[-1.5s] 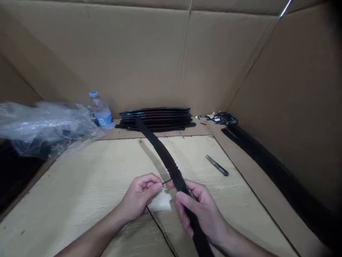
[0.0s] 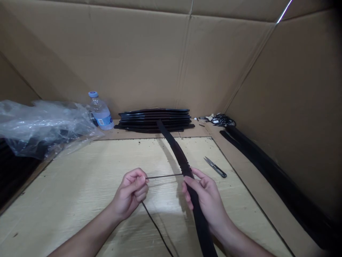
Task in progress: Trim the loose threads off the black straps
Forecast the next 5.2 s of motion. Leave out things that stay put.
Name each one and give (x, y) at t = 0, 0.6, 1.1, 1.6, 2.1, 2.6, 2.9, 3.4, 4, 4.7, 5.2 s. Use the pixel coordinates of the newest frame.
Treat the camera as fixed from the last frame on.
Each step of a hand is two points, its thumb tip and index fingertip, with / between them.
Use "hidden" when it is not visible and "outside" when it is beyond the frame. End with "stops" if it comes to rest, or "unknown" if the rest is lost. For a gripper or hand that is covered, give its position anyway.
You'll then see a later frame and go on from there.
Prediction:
curved black strap with brown wrapping: (187, 172) (178, 177) (170, 187) (169, 190) (175, 192) (181, 189) (184, 183) (181, 176) (173, 186) (169, 189) (168, 191)
thin dark brown cord: (146, 209) (167, 176) (167, 186) (167, 198) (167, 212) (164, 216) (161, 216) (158, 220) (173, 229) (159, 233) (157, 233)
left hand: (144, 178)/(144, 182) (162, 188)/(165, 181) (171, 198)/(176, 189) (171, 199)/(174, 197) (164, 197)/(165, 201) (160, 198)/(161, 201) (158, 199)/(158, 202) (154, 201)/(154, 203) (170, 203)/(176, 196) (170, 195)/(172, 196) (171, 208)/(174, 195)
right hand: (186, 175)/(184, 176) (180, 183)/(173, 187) (172, 192)/(165, 195) (171, 193)/(163, 197) (171, 205)/(168, 193) (170, 200)/(170, 193) (180, 188)/(176, 184) (184, 178)/(180, 187) (176, 189)/(169, 197) (175, 191)/(165, 183) (168, 202)/(170, 181)

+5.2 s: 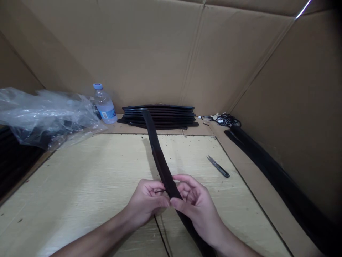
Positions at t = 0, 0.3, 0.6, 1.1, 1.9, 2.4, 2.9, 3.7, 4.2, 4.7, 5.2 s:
curved black strap with brown wrapping: (171, 188) (167, 188) (165, 182) (164, 178) (165, 182) (164, 187) (166, 178) (163, 179) (165, 180) stops
left hand: (174, 205)/(177, 192) (168, 200)/(175, 200) (166, 191)/(169, 197) (162, 180)/(154, 189) (165, 184)/(156, 191) (170, 196)/(169, 192) (166, 185)/(157, 192) (168, 188)/(165, 188) (167, 185)/(158, 192) (167, 190)/(158, 195) (166, 184)/(157, 193)
right hand: (171, 199)/(173, 178) (169, 212)/(163, 186) (171, 205)/(164, 178) (174, 191)/(165, 177) (175, 188)/(174, 198) (168, 214)/(177, 209) (177, 186)/(180, 198) (169, 198)/(167, 197) (176, 188)/(178, 198) (164, 212)/(173, 204) (175, 189)/(177, 198)

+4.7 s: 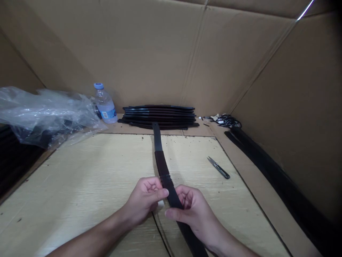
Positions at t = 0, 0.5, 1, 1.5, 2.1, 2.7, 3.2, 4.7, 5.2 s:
curved black strap with brown wrapping: (166, 179) (167, 179) (167, 181) (164, 181) (168, 181) (169, 183) (170, 185) stops
thin dark brown cord: (158, 226) (159, 225) (160, 226) (160, 226) (160, 229) (161, 228) (162, 231) (166, 242) (168, 249)
left hand: (167, 190)/(159, 195) (167, 185)/(157, 193) (170, 191)/(162, 195) (173, 196)/(170, 188) (173, 195)/(167, 200) (171, 192)/(164, 200) (173, 195)/(168, 203) (173, 196)/(170, 200) (173, 199)/(171, 201)
right hand: (165, 213)/(173, 205) (175, 190)/(178, 199) (168, 201)/(174, 199) (169, 202)/(174, 186) (172, 197)/(180, 200) (176, 186)/(178, 205) (176, 187)/(181, 202) (173, 195)/(177, 202) (176, 188)/(177, 202)

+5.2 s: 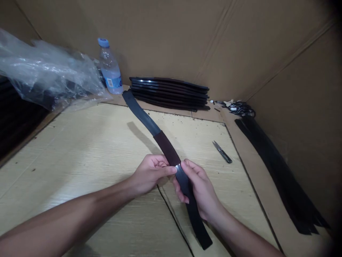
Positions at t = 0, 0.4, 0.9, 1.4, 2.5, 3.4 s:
left hand: (177, 170)/(175, 172) (176, 165)/(171, 172) (174, 165)/(170, 167) (174, 166)/(167, 169) stops
right hand: (182, 162)/(180, 174) (182, 161)/(181, 173) (175, 175)/(175, 165) (176, 175)/(183, 175) (182, 162)/(181, 176) (184, 162)/(185, 175)

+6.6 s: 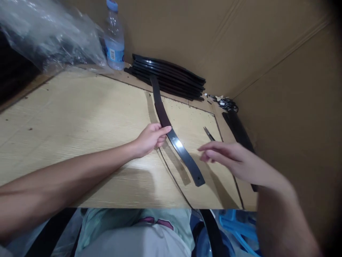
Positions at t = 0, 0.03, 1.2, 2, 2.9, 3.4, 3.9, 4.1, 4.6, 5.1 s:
curved black strap with brown wrapping: (167, 126) (167, 126) (173, 127) (176, 129) (176, 128) (174, 130) (174, 130) (175, 130) (177, 128) (173, 129)
thin dark brown cord: (171, 175) (172, 173) (167, 159) (170, 156) (168, 156) (166, 155) stops
left hand: (173, 128)/(162, 134) (173, 128)/(162, 134) (174, 129)/(168, 135) (178, 134)/(177, 141) (175, 132)/(169, 138) (176, 134)/(175, 135) (174, 134)/(168, 139) (175, 134)/(170, 140) (177, 131)/(171, 135) (177, 135)/(172, 134)
right hand: (217, 153)/(210, 151) (206, 151)/(200, 151) (176, 130)/(176, 141) (182, 129)/(178, 136) (185, 127)/(182, 139) (173, 138)/(176, 142) (182, 129)/(179, 142) (182, 129)/(179, 143) (180, 131)/(178, 137) (179, 133)/(176, 134)

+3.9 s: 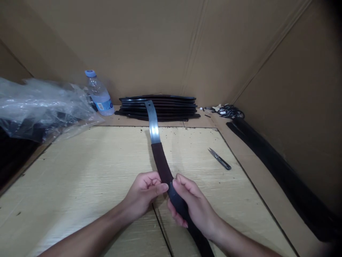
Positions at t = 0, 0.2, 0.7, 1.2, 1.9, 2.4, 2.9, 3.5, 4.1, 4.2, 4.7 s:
curved black strap with brown wrapping: (167, 178) (168, 178) (169, 176) (164, 178) (168, 177) (166, 178) (163, 178) (164, 175) (163, 175) (162, 174) (159, 173)
left hand: (167, 185)/(163, 190) (168, 184)/(166, 191) (170, 181)/(164, 186) (170, 187)/(166, 183) (170, 188)/(163, 193) (168, 183)/(166, 189) (168, 186)/(164, 185) (164, 177)/(161, 185) (165, 180)/(162, 180) (164, 178)/(158, 185) (163, 176)/(159, 185)
right hand: (175, 178)/(176, 193) (174, 179)/(176, 195) (171, 184)/(173, 187) (170, 189)/(170, 184) (175, 178)/(178, 192) (177, 177)/(179, 192) (165, 203)/(167, 185) (170, 200)/(172, 185) (167, 205)/(166, 179) (167, 202)/(167, 188) (166, 197)/(165, 179)

